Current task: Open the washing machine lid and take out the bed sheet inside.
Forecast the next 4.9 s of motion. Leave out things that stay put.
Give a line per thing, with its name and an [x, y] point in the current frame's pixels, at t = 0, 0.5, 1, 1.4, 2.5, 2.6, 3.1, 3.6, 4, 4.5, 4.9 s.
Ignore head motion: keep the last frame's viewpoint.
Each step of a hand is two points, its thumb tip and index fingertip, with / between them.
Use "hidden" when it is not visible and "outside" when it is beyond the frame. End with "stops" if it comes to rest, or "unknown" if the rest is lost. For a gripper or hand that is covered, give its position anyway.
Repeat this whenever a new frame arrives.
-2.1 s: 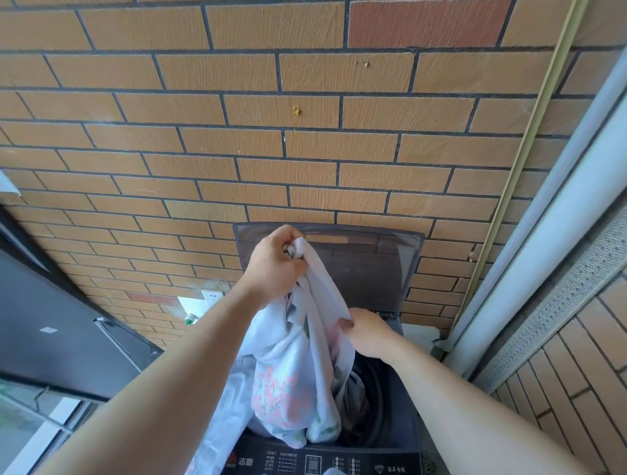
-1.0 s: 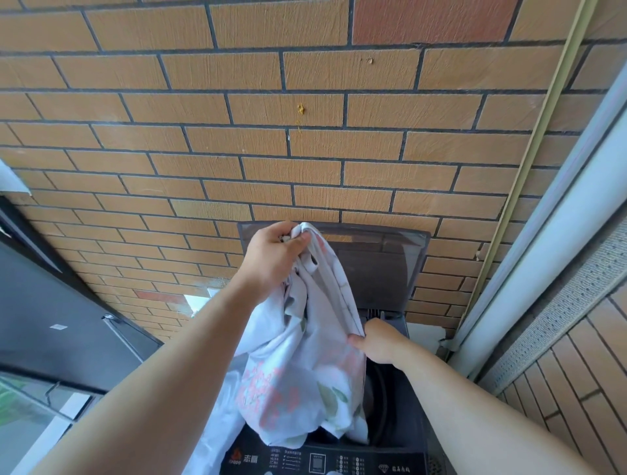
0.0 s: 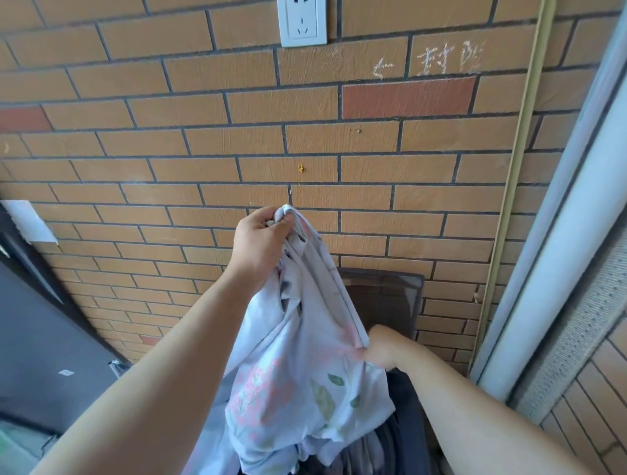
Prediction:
pale floral bed sheet: [299, 357] [286, 285] [282, 289] [290, 305] [308, 312] [309, 314] [317, 320] [306, 319] [288, 335] [286, 339] [283, 350]
left hand: [288, 215]/[290, 228] [221, 113]/[229, 124] [221, 156]/[237, 125] [291, 236]/[285, 226] [299, 242]/[338, 226] [293, 245]/[317, 244] [296, 263]/[346, 245] [291, 219]/[288, 201] [281, 202]/[261, 231] [279, 251]/[303, 231] [302, 251]/[293, 251]
right hand: [357, 352]/[374, 357] [366, 117]/[367, 154] [339, 100]/[350, 118] [330, 113]/[352, 144] [330, 159]/[357, 183] [335, 160]/[364, 182] [330, 174]/[350, 191] [302, 207]/[303, 215] [333, 286]/[334, 282] [293, 210]/[308, 225] [301, 215]/[318, 245]

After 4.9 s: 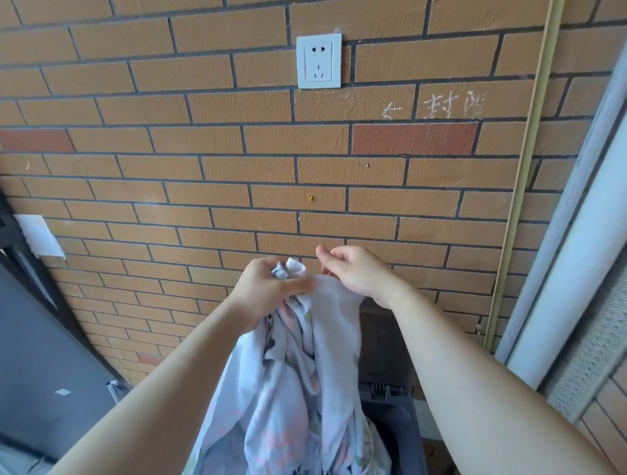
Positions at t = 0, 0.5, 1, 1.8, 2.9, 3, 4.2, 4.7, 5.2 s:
pale floral bed sheet: [291, 382] [283, 375] [269, 353] [230, 337] outside outside outside outside outside
left hand: [313, 283]/[304, 282] [283, 275]/[292, 259] [299, 249]/[289, 228] [221, 172]/[214, 154] outside outside outside outside outside
right hand: [313, 248]/[327, 275] [330, 292]/[322, 285] [296, 247]/[308, 237] [214, 295]/[213, 230] outside outside outside outside outside

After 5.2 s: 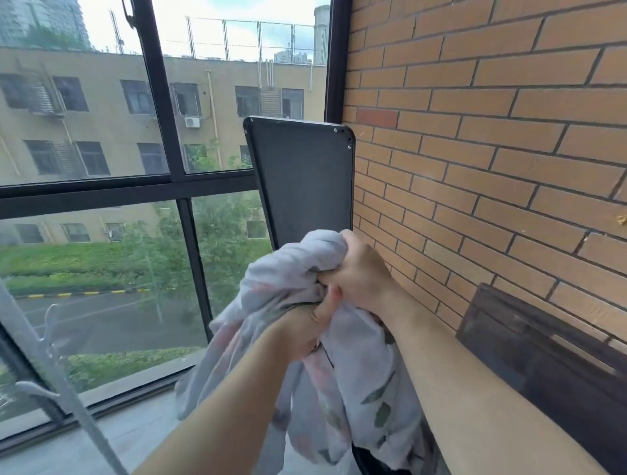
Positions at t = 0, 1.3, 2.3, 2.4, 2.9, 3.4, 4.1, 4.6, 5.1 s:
pale floral bed sheet: [328, 338] [334, 334] [323, 314] [304, 320] [306, 305] [309, 340] [302, 314] [261, 327] [256, 372]
left hand: [327, 277]/[338, 295] [267, 230]/[326, 239] [242, 230]/[318, 240] [242, 217]/[308, 230] [257, 237]/[291, 241] [275, 220]/[320, 236] [261, 261]/[285, 253] [222, 267]/[251, 259] [239, 269]/[261, 260]
right hand: [321, 269]/[327, 250] [329, 296]/[337, 258] [309, 273]/[315, 229] [308, 315]/[317, 232] [324, 281]/[338, 265] [319, 363]/[327, 329] [326, 226]/[335, 208] [286, 249]/[273, 248] [283, 370]/[276, 300]

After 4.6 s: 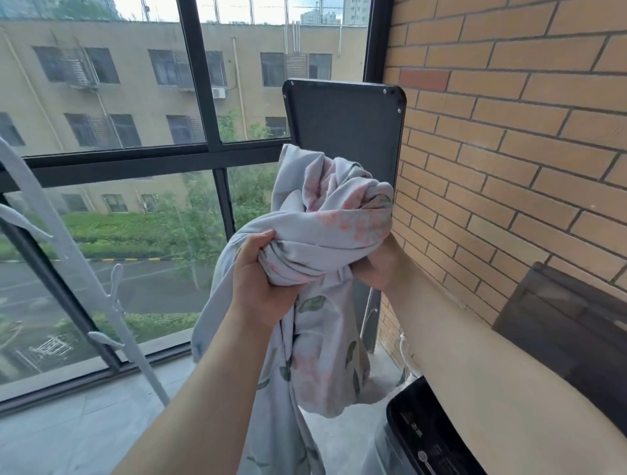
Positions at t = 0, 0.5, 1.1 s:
pale floral bed sheet: [313, 294] [308, 337] [361, 323]
left hand: [278, 233]/[302, 227] [293, 236]/[313, 228] [306, 226]/[357, 234]
right hand: [340, 216]/[326, 215] [333, 336]/[322, 269] [360, 231]/[372, 214]

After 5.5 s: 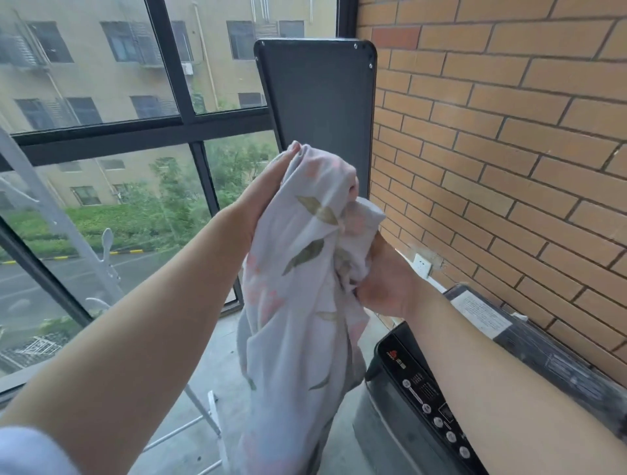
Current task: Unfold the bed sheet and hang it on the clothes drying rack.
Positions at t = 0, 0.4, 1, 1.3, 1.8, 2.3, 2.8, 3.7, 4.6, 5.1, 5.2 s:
pale floral bed sheet: hidden hidden [293, 292] [277, 234] [150, 72] outside outside outside outside outside outside

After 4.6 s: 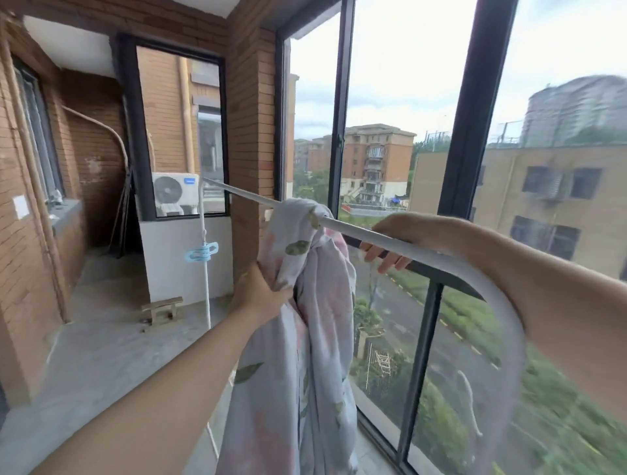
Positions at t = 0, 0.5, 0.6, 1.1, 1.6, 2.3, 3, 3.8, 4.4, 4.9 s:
pale floral bed sheet: [299, 328] [244, 359] [228, 357] [235, 329] [262, 303] [255, 294] [259, 288] [265, 286] [258, 277] [254, 280]
left hand: [291, 285]/[266, 270] [231, 300]/[234, 265] [214, 292]/[224, 259] [198, 230]/[204, 231] [237, 210]/[241, 218] [262, 189]/[262, 195] [260, 226]/[267, 228] [283, 212]/[289, 215] [266, 187]/[263, 192] [257, 187]/[270, 206]
right hand: [369, 238]/[363, 251] [310, 226]/[323, 237] [286, 217]/[302, 229] [264, 196]/[269, 210] [297, 190]/[295, 196] [303, 192]/[317, 207] [316, 195]/[339, 206] [314, 196]/[332, 209] [310, 195]/[328, 208] [309, 200]/[326, 208]

